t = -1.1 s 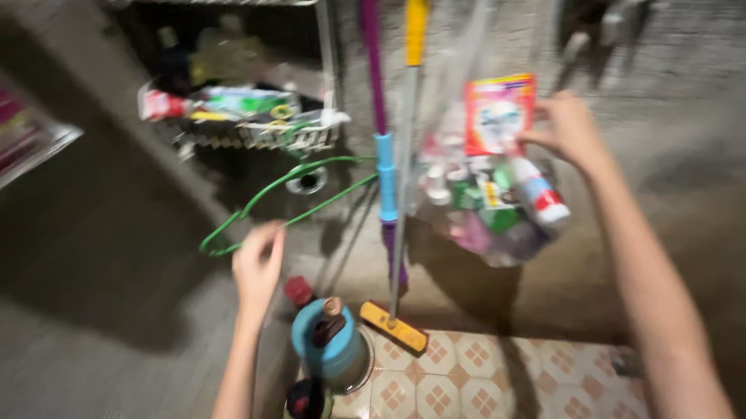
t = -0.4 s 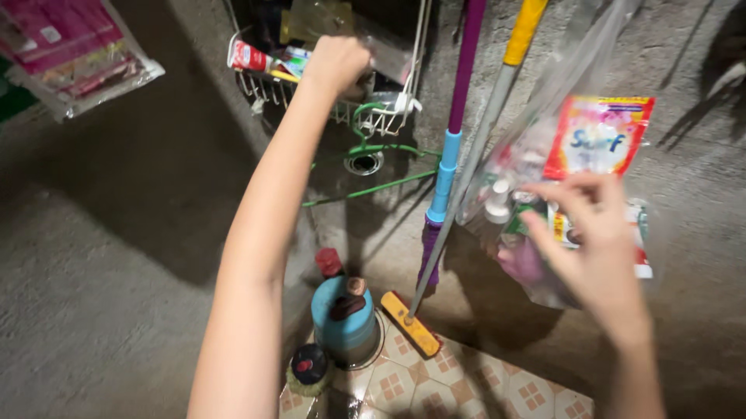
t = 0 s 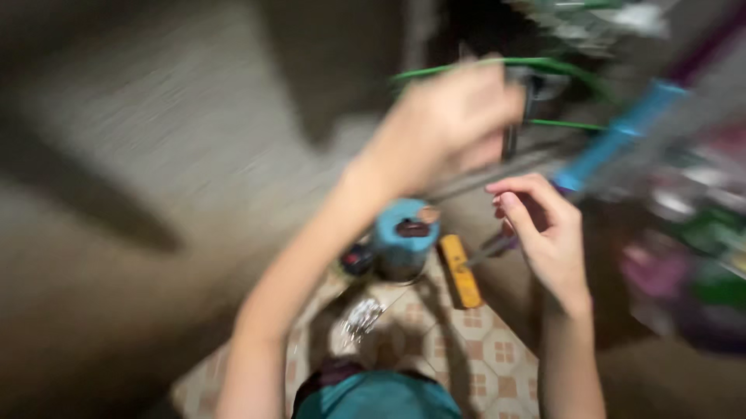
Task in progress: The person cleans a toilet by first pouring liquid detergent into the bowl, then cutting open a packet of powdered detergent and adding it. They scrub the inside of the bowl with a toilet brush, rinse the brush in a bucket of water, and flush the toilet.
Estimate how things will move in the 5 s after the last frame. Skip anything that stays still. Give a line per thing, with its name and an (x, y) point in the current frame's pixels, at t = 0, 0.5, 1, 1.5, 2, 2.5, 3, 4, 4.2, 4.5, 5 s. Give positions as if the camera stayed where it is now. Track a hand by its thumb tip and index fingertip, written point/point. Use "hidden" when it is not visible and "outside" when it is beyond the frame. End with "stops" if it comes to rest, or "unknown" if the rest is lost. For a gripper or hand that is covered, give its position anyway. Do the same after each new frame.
black and yellow scissors: (515, 114) outside outside outside outside outside outside outside outside outside outside
left hand: (486, 140)/(495, 110) outside outside outside outside outside outside outside outside outside outside
right hand: (500, 200)/(491, 193) outside outside outside outside outside outside outside outside outside outside

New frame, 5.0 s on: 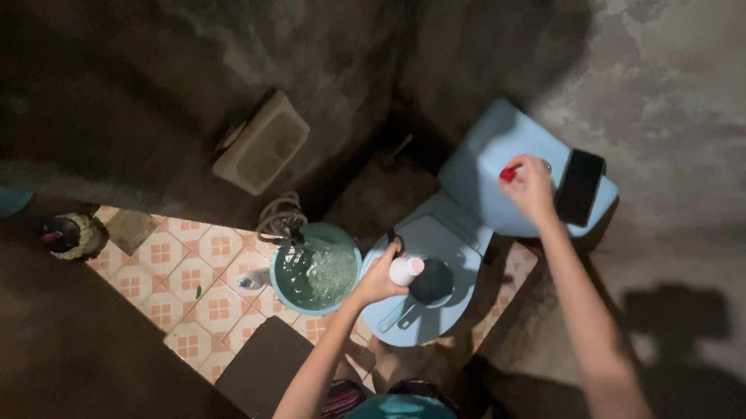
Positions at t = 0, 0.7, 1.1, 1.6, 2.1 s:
black and yellow scissors: (395, 242) hidden hidden (420, 227) (410, 278)
white plastic bottle: (404, 270) (407, 273) (393, 284) (344, 274) (323, 282)
red bottle cap: (508, 175) (493, 144) stops
left hand: (407, 289)/(401, 245) (412, 299)/(418, 260) (407, 308)/(414, 258) (366, 290)/(363, 263) (351, 296)/(346, 269)
right hand: (496, 182)/(506, 170) (419, 255)/(394, 241) (427, 260)/(396, 252) (432, 207)/(418, 209) (415, 281)/(408, 263)

